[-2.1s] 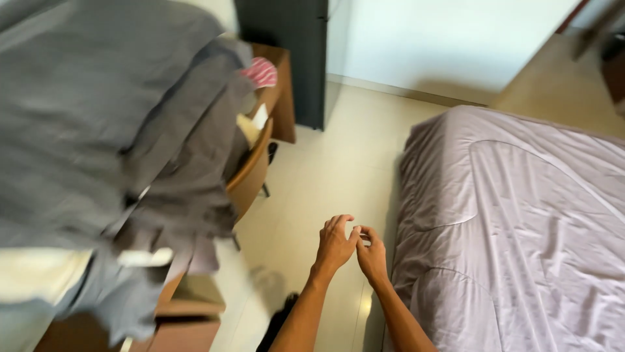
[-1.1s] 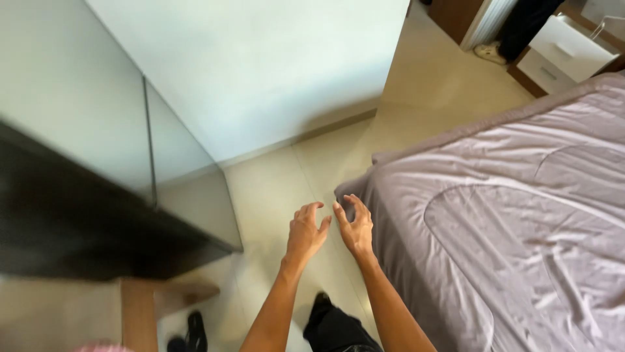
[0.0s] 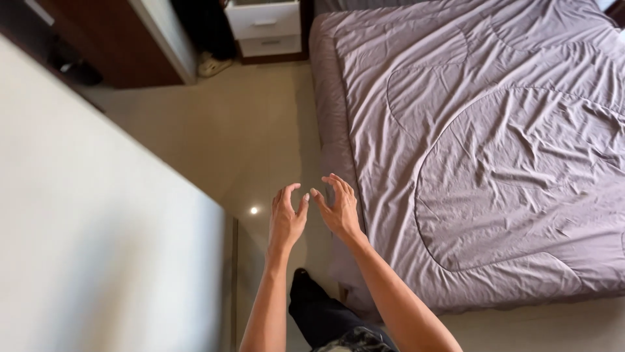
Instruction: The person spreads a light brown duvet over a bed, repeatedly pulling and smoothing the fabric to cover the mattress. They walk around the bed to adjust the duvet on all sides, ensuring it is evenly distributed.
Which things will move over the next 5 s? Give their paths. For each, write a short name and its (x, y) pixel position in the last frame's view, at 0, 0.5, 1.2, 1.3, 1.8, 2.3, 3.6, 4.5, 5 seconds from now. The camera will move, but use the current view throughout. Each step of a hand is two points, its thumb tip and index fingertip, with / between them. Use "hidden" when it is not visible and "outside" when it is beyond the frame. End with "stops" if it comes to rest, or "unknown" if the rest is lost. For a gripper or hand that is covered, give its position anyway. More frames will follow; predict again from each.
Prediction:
light brown duvet: (488, 152) (488, 152) (488, 152) (488, 152) (488, 152) (405, 70) (382, 65) (390, 101) (388, 127)
left hand: (307, 195)/(297, 183) (311, 75)/(307, 67) outside outside (341, 15)/(341, 13) (335, 19)/(332, 21) (327, 7)/(325, 8) (319, 62)/(334, 63) (317, 84)/(323, 87)
right hand: (314, 191)/(326, 177) (317, 74)/(331, 65) (342, 1)/(353, 1) (345, 2)/(356, 2) (347, 9)/(356, 11) (320, 19)/(334, 20) (318, 25)/(319, 29) (352, 61)/(350, 65) (334, 108)/(333, 110)

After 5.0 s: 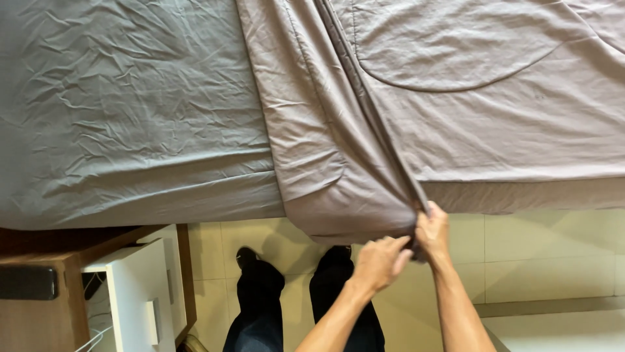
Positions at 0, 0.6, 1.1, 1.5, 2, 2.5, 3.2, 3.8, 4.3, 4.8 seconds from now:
light brown duvet: (439, 103) (456, 109) (442, 110) outside stops
left hand: (407, 254)/(405, 238) (313, 210)/(307, 210) (324, 224)/(318, 225) (270, 208)/(277, 217) (278, 214)/(283, 214) (263, 219)/(262, 215) (393, 292)/(386, 277) outside outside outside
right hand: (421, 208)/(418, 209) (449, 207)/(449, 212) (443, 222)/(443, 217) (349, 234)/(357, 216) (290, 233)/(293, 211) (273, 237)/(286, 210) (410, 297)/(424, 282) outside outside outside

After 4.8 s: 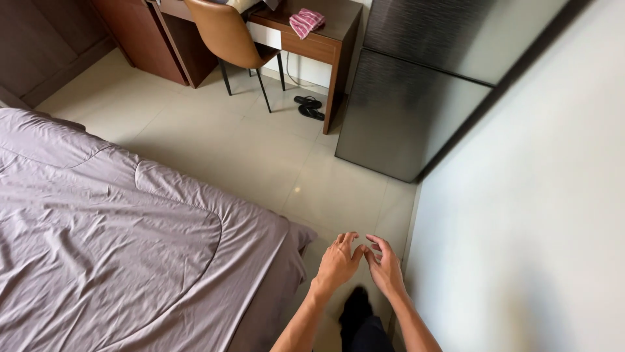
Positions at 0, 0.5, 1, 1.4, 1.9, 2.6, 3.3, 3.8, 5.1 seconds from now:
left hand: (362, 246)/(355, 235) (347, 134)/(340, 129) (281, 91)/(274, 89) (199, 49)/(191, 50) (111, 15)/(102, 15) outside outside outside outside
right hand: (366, 247)/(368, 235) (349, 137)/(342, 127) (286, 93)/(277, 88) (204, 52)/(194, 49) (117, 21)/(107, 19) outside outside outside outside

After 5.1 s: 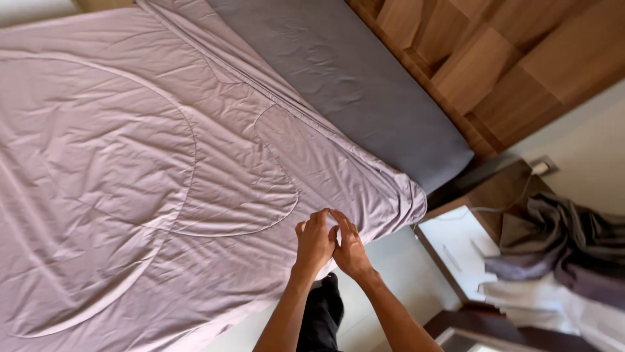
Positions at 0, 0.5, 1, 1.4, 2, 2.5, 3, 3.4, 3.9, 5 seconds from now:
light brown duvet: (161, 166) (161, 166) (161, 166) (258, 208) (236, 210) (221, 226) (220, 231) (211, 245) (207, 259) (205, 222)
left hand: (335, 228)/(329, 211) (374, 179)/(364, 168) (387, 193)/(374, 189) (383, 196)/(370, 196) (329, 222)/(315, 224) (288, 250)/(289, 250) (270, 253)/(269, 256) (265, 264)/(265, 271) (278, 290)/(268, 293) (231, 214)/(232, 217)
right hand: (334, 231)/(333, 210) (372, 180)/(370, 167) (393, 185)/(393, 165) (388, 196)/(391, 188) (350, 261)/(341, 240) (345, 231)/(349, 221) (361, 227)/(362, 232) (351, 251)/(353, 257) (361, 272)/(364, 267) (309, 207)/(310, 201)

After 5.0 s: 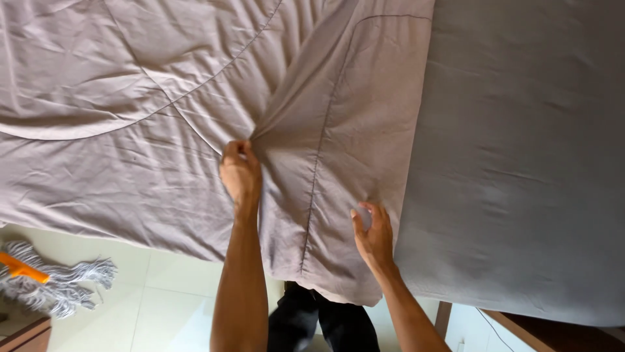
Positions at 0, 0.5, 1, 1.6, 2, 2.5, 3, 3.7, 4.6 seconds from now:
light brown duvet: (205, 127) (198, 118) (215, 113) outside stops
left hand: (247, 143)/(248, 146) (266, 107)/(255, 108) (270, 127)/(265, 125) (248, 221)/(234, 204) outside outside outside outside outside
right hand: (353, 215)/(361, 205) (314, 203)/(328, 187) (337, 214)/(361, 204) (275, 228)/(307, 204) (3, 227)/(32, 179) outside outside outside outside

